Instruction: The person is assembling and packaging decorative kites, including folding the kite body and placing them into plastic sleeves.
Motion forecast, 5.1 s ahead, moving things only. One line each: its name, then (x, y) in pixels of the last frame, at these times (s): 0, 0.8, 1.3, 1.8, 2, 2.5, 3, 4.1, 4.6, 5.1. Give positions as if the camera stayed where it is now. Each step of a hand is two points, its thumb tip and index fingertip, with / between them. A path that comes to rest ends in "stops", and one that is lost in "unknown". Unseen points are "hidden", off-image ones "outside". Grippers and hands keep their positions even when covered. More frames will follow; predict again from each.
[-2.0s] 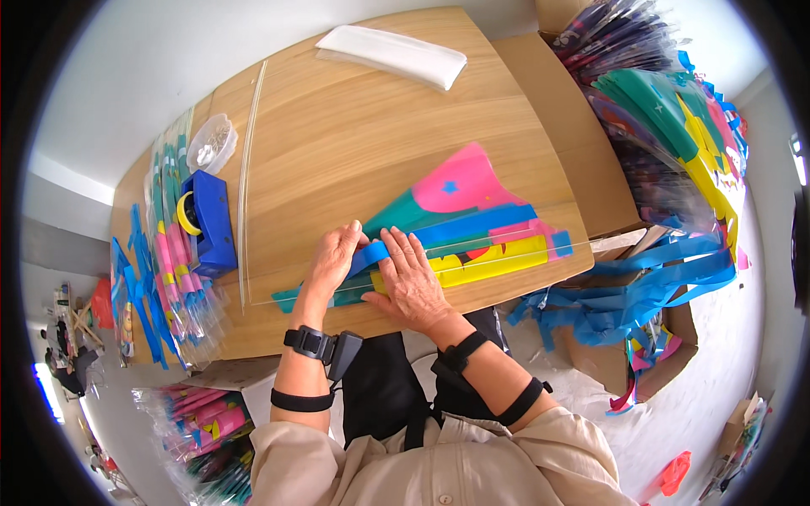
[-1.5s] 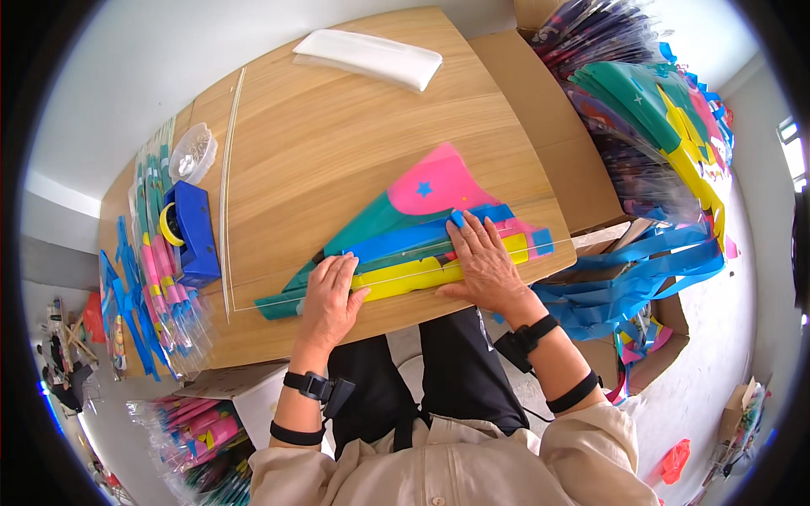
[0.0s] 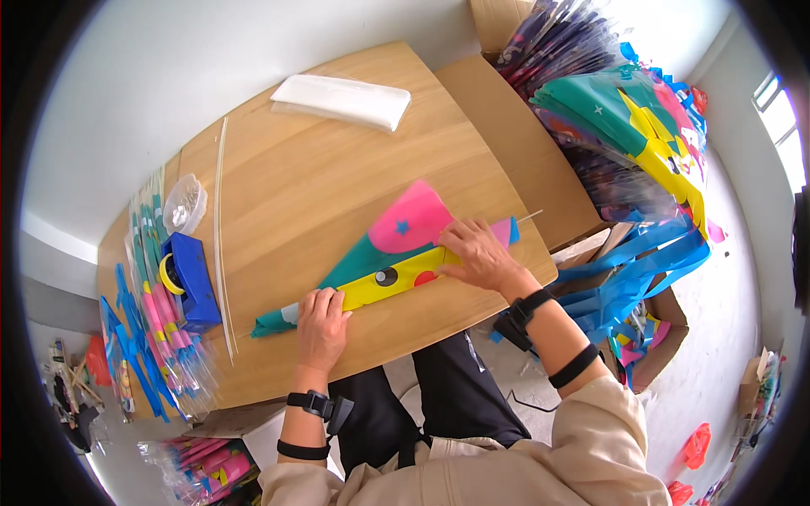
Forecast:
folded teal, pink and yellow kite: (390, 263) (381, 255) (345, 218) (327, 256) (324, 295) (333, 297) (331, 298) (317, 387) (297, 399) (292, 386)
clear plastic sleeve: hidden hidden hidden hidden hidden (331, 110) (344, 87) (453, 224) (447, 220) (449, 217)
left hand: (348, 314)/(342, 296) (332, 271)/(325, 273) (299, 269)/(290, 256) (331, 320)/(333, 313) (319, 368)/(320, 366) (319, 378)/(320, 377) (322, 378)/(320, 375) (290, 467)/(286, 462) (260, 480)/(254, 472) (253, 460)/(248, 451)
right hand: (444, 260)/(448, 245) (420, 226)/(405, 215) (422, 233)/(420, 224) (345, 279)/(349, 282) (383, 182)/(389, 185) (391, 130)/(395, 132) (396, 74)/(396, 77) (545, 217)/(549, 214) (383, 284)/(396, 264) (381, 278)/(385, 270)

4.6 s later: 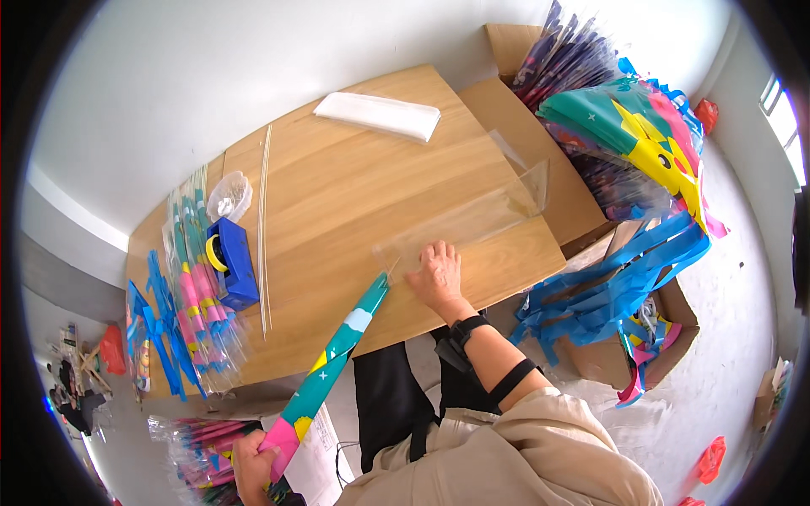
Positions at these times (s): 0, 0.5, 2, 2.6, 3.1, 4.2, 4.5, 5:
folded teal, pink and yellow kite: (323, 376) (321, 360) (341, 281) (301, 233) (350, 274) (333, 204) (331, 209) (331, 210)
clear plastic sleeve: (468, 218) (470, 214) (322, 222) (290, 208) (333, 232) (333, 211) (334, 222) (334, 224)
left hand: (275, 452)/(270, 444) (272, 430)/(268, 420) (352, 335)/(341, 323) (358, 352)/(359, 348) (401, 375)/(397, 364) (374, 328)/(353, 320) (349, 322)/(362, 336) (356, 325)/(363, 339)
right hand: (411, 273)/(424, 255) (409, 267)/(413, 259) (354, 317)/(353, 308) (329, 312)/(330, 308) (366, 317)/(368, 311) (383, 322)/(381, 317) (372, 328)/(372, 325) (367, 342)/(369, 337)

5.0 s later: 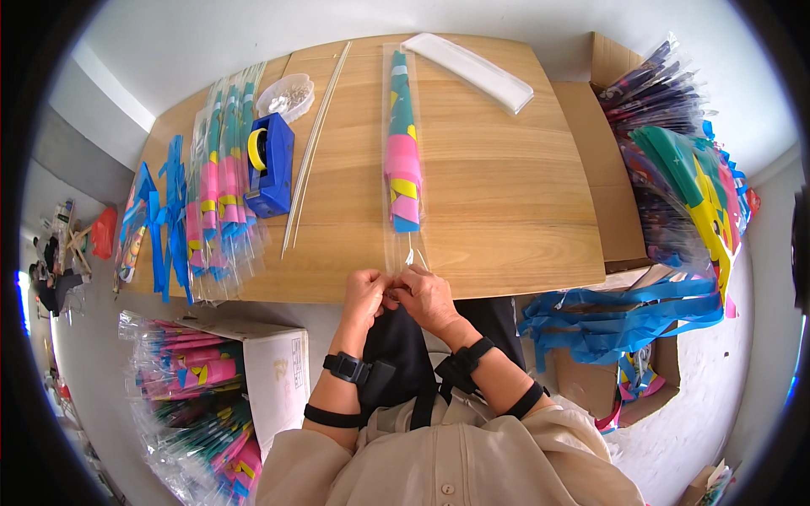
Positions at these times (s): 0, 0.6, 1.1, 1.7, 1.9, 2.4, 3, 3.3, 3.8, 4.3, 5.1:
folded teal, pink and yellow kite: (402, 143) (403, 143) (401, 147) (403, 146) (403, 146) (403, 146) (403, 146) (403, 146) (403, 146) (403, 146) (222, 161)
clear plastic sleeve: (404, 158) (404, 159) (402, 163) (405, 161) (405, 163) (403, 163) (404, 161) (404, 162) (404, 158) (404, 158) (222, 172)
left hand: (389, 269)/(391, 286) (388, 278)/(392, 292) (387, 287)/(378, 295) (405, 305)/(409, 269) (399, 308)/(402, 273) (392, 290)/(397, 276) (390, 274)/(383, 275) (392, 271)/(383, 273) (396, 278)/(378, 257) (411, 249)/(382, 231) (198, 226)/(189, 221)
right hand: (396, 290)/(399, 287) (396, 293)/(404, 290) (555, 311)/(563, 312) (436, 276)/(418, 260) (454, 284)/(438, 267) (442, 293)/(433, 273) (428, 272)/(434, 272) (429, 274)/(436, 273) (427, 282)/(436, 254) (414, 312)/(434, 257) (517, 288)/(528, 263)

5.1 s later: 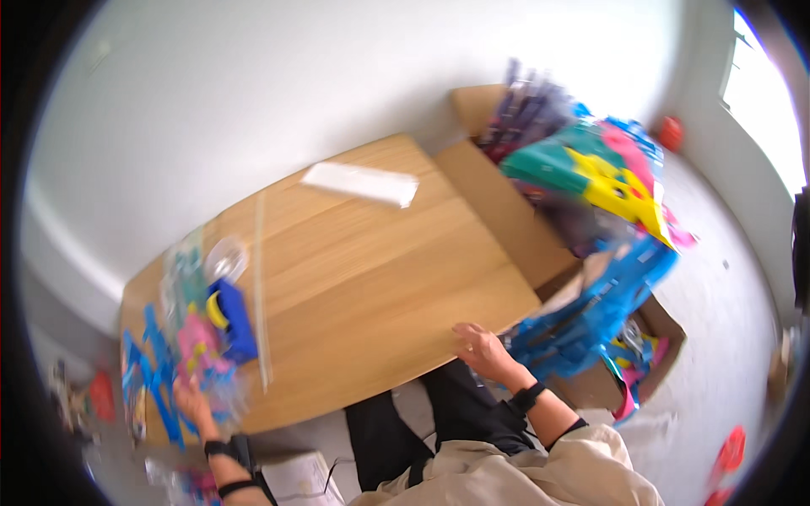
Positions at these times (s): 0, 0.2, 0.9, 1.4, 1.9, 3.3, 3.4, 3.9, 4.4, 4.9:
folded teal, pink and yellow kite: (195, 323) (194, 324) (211, 318) (211, 318) (211, 318) hidden hidden hidden hidden hidden
clear plastic sleeve: (197, 331) (196, 333) (213, 327) (213, 327) (213, 327) hidden hidden hidden hidden hidden
Pikachu kite with blue ribbon tails: (601, 175) (601, 175) (612, 163) (453, 296) (399, 341) (380, 305) (380, 303) (376, 306) (388, 302) (387, 297)
left hand: (192, 379)/(183, 376) (213, 391)/(200, 381) (320, 395)/(319, 389) (383, 352)/(389, 335) (329, 349)/(331, 342) (330, 385)/(320, 365) (331, 371)/(319, 355) (517, 303)/(506, 271) (512, 250)/(501, 229) (333, 376)/(357, 368)
right hand: (460, 350)/(461, 327) (539, 275)/(548, 263) (614, 172)/(618, 167) (433, 353)/(433, 339) (520, 329)/(513, 320) (450, 349)/(463, 313) (454, 349)/(467, 313) (459, 360)/(458, 328) (459, 348)/(464, 315) (449, 347)/(460, 323)

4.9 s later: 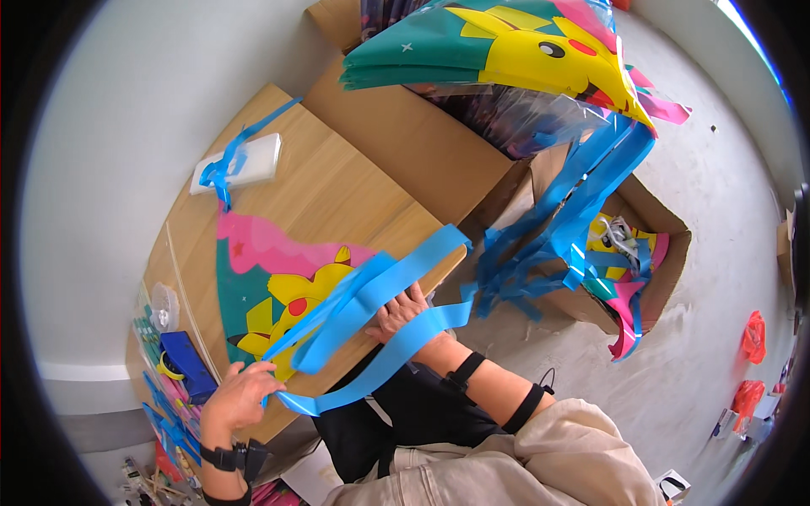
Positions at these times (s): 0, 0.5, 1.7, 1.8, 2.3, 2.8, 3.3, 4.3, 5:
left hand: (261, 405)/(279, 387) (332, 317)/(317, 297) (373, 377)/(377, 366) (375, 390)/(380, 381) (388, 295)/(361, 273) (400, 284)/(370, 247) (355, 409)/(359, 360) (382, 259)/(366, 247) (359, 288)/(347, 287)
right hand: (369, 327)/(373, 294) (371, 328)/(371, 298) (365, 326)/(362, 281) (364, 328)/(362, 281) (382, 293)/(377, 262) (411, 279)/(386, 265) (379, 307)/(371, 275) (358, 327)/(364, 288) (397, 299)/(389, 269)

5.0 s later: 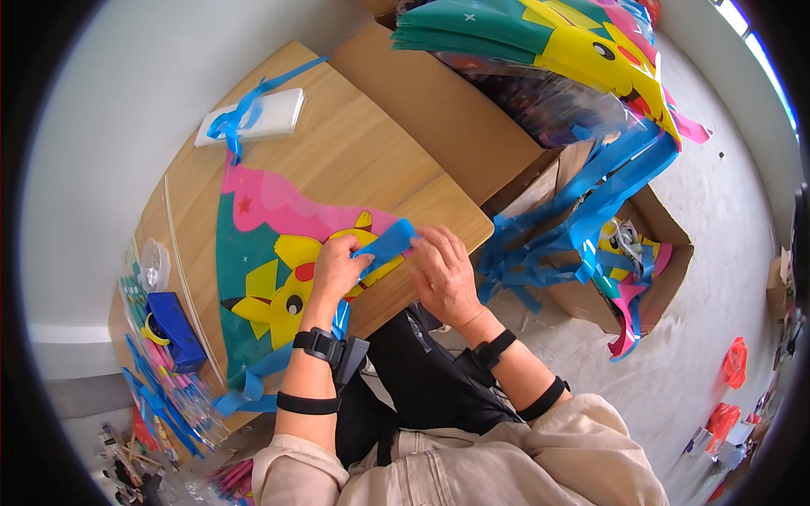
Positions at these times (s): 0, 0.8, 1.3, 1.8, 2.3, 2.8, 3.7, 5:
Pikachu kite with blue ribbon tails: (285, 263) (283, 271) (280, 276) (291, 266) (261, 283) (279, 274) stops
left hand: (372, 258)/(359, 256) (271, 341)/(263, 344) (279, 342)/(266, 344) (255, 382)/(246, 373) (373, 283)/(346, 225) (288, 351)/(263, 330) (310, 352)/(279, 329) (313, 353)/(278, 331)
right hand: (416, 273)/(413, 240) (397, 271)/(402, 220) (341, 337)/(325, 284) unknown

